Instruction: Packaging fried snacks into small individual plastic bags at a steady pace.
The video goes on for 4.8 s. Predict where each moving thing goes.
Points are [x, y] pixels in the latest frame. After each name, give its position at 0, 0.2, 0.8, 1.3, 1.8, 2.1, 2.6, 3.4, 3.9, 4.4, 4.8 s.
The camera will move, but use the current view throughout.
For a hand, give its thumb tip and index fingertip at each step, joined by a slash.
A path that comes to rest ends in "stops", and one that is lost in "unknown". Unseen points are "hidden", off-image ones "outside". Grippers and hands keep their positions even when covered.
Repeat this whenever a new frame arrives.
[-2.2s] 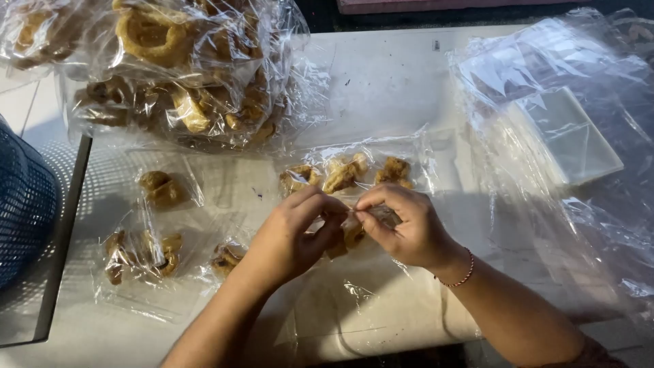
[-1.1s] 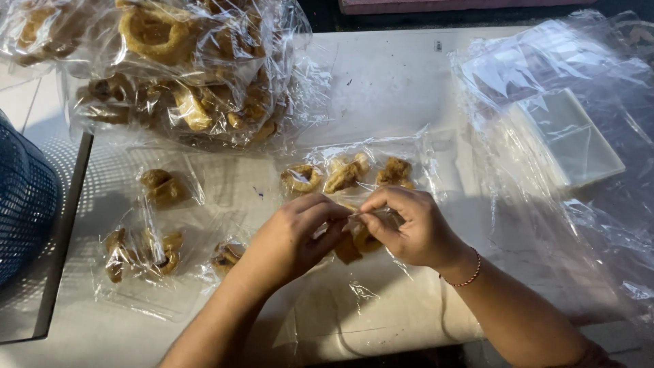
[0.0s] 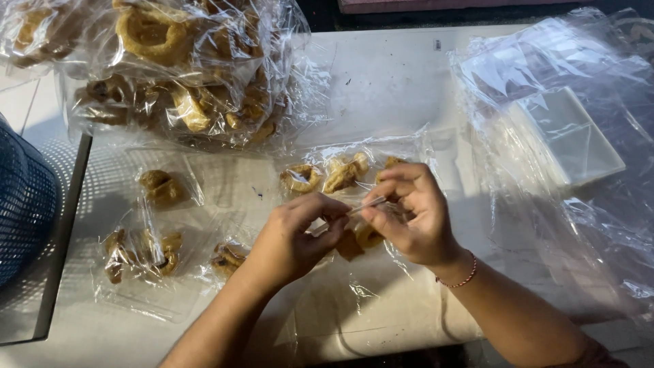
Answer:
small clear bag with a ring and a square fried snack: [360, 233] [356, 235] [356, 230] [357, 238] [357, 230] [374, 228] [463, 205] outside [451, 318] [360, 289] [346, 297]
large clear bag with rows of snack packets: [358, 198] [358, 198] [358, 198] [358, 198] [358, 198] [358, 198] [358, 198] [377, 243] [381, 259] [379, 254] [374, 232]
left hand: [344, 219]/[347, 213] [346, 227]/[354, 217] [346, 225]/[342, 220] [344, 226]/[349, 221] [336, 216]/[327, 202] [327, 219]/[323, 188] [343, 246]/[346, 200] [395, 326]/[385, 321] [408, 338]/[409, 322] [355, 271]/[359, 201] [384, 276]/[382, 222]
right hand: [364, 214]/[382, 179] [367, 225]/[361, 217] [364, 225]/[353, 213] [360, 219]/[361, 227] [365, 238]/[351, 211] [385, 221]/[374, 191] [495, 184]/[484, 157] outside [471, 324]/[466, 267] [374, 293]/[360, 278] [369, 303]/[379, 275]

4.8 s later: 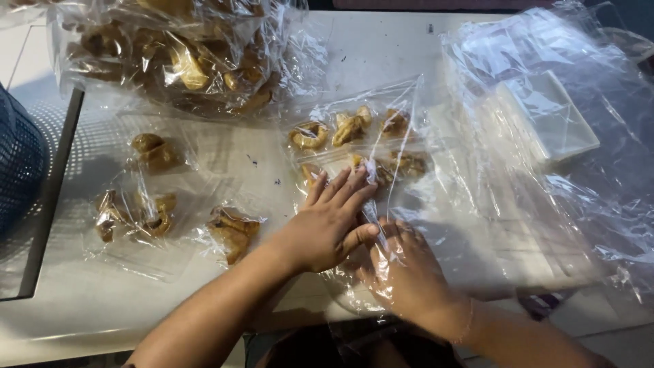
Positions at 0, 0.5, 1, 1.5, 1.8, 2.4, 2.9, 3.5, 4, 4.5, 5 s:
small clear bag with a ring and a square fried snack: [342, 238] [321, 238] stops
small clear bag with two long fried snacks: [232, 231] [232, 231] [237, 231] [264, 206] [267, 176] [365, 144] [352, 191] [347, 209] [350, 220] [347, 216] [346, 211]
left hand: [378, 230]/[376, 185] [358, 227]/[372, 187] [254, 222]/[230, 172] [265, 174]/[262, 173] [243, 138]/[244, 143] [293, 152]/[290, 130] [335, 177]/[349, 170] [337, 174]/[337, 174] [328, 175]/[336, 172] [332, 182]/[333, 179] [320, 169]/[318, 168]
right hand: [360, 268]/[371, 242] [381, 266]/[364, 243] [370, 256]/[365, 228] [351, 269]/[352, 235] [351, 248]/[350, 225] [351, 157]/[359, 146] [362, 170]/[392, 112] [351, 173]/[350, 157] [361, 177]/[359, 171] [360, 180]/[362, 172] [356, 162]/[357, 160]

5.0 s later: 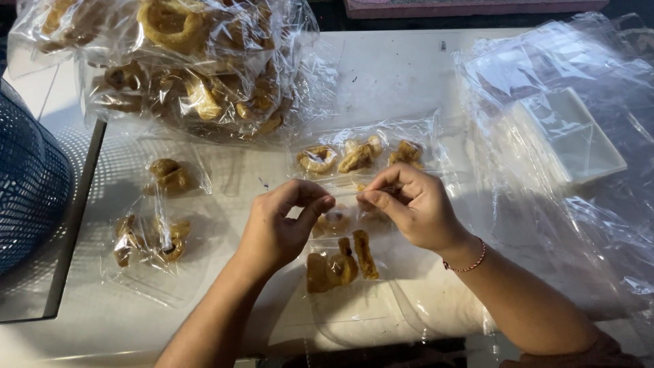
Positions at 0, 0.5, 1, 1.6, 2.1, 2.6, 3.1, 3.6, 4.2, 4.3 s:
left hand: [328, 199]/[327, 198] [327, 208]/[329, 206] [327, 202]/[335, 200] [340, 211]/[327, 214] [334, 207]/[335, 210] [337, 209]/[342, 213] [342, 224]/[331, 224] [338, 216]/[337, 215] [341, 224]/[334, 222] [339, 218]/[334, 217]
right hand: [365, 192]/[365, 189] [374, 207]/[376, 199] [374, 190]/[370, 187] [367, 210]/[377, 199] [364, 198]/[362, 204] [369, 202]/[369, 204] [368, 228]/[375, 222] [372, 209]/[371, 205] [371, 219]/[367, 210] [368, 214]/[360, 208]

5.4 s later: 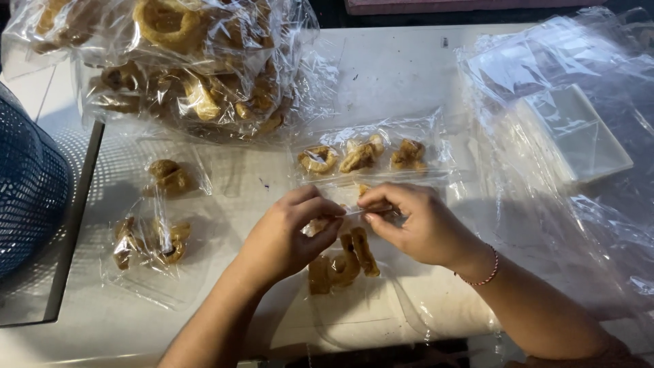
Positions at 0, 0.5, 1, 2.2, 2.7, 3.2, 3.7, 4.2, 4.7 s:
small clear bag with two long fried snacks: [355, 248] [359, 251] [358, 251] [353, 250] [353, 248] [354, 252] [351, 256] [359, 245] [362, 228]
left hand: [338, 223]/[339, 216] [341, 221]/[338, 222] [347, 235]/[347, 235] [347, 233]/[344, 231] [346, 229]/[342, 229] [351, 242]/[349, 243] [348, 253]/[345, 250] [346, 230]/[343, 225] [344, 234]/[343, 231]
right hand: [369, 221]/[359, 210] [363, 220]/[358, 218] [362, 222]/[360, 233] [363, 227]/[359, 223] [363, 223]/[360, 225] [359, 228]/[359, 238] [356, 234]/[351, 236] [369, 219]/[361, 218] [363, 228]/[359, 214]

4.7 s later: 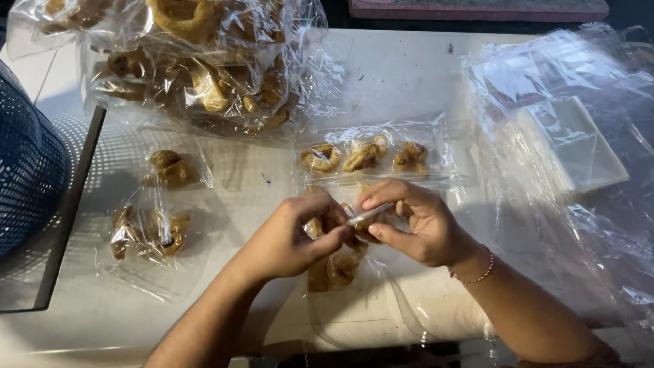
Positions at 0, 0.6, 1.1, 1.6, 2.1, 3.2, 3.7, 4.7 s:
small clear bag with two long fried snacks: [366, 227] [413, 207] [458, 225] outside outside [393, 241] [383, 248] [383, 248]
large clear bag with rows of snack packets: [377, 225] [377, 225] [377, 225] [381, 219] [388, 227] [379, 212] [378, 224] [372, 224]
left hand: [348, 231]/[346, 229] [355, 257]/[361, 214] [369, 230]/[362, 186] [387, 324]/[393, 277] [404, 280]/[400, 276] [392, 271]/[393, 209] [368, 284]/[384, 229] [210, 169]/[202, 158]
right hand: [367, 226]/[363, 212] [435, 187]/[429, 173] [494, 212]/[493, 193] [455, 361]/[440, 342] outside/[406, 356] [398, 242]/[432, 191] [444, 360]/[415, 322] [386, 244]/[398, 250]

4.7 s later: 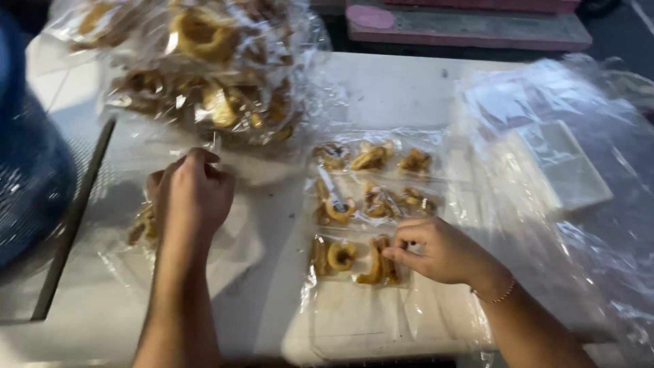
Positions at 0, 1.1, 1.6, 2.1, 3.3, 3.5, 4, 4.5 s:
small clear bag with rounded fried snacks: hidden [370, 265] [378, 267] [378, 270] [386, 262] [386, 267] stops
left hand: [221, 175]/[213, 164] [364, 238]/[371, 208] [359, 221]/[370, 222] [368, 228]/[370, 214] [357, 222]/[365, 230] [368, 230]/[357, 238] [366, 229]/[363, 222] [368, 240]/[370, 237]
right hand: [389, 254]/[401, 259] [390, 229]/[382, 198] [396, 215]/[383, 211] [406, 227]/[392, 197] [400, 223]/[399, 224] [389, 237]/[395, 231] [389, 220]/[384, 225] [381, 239]/[383, 229]

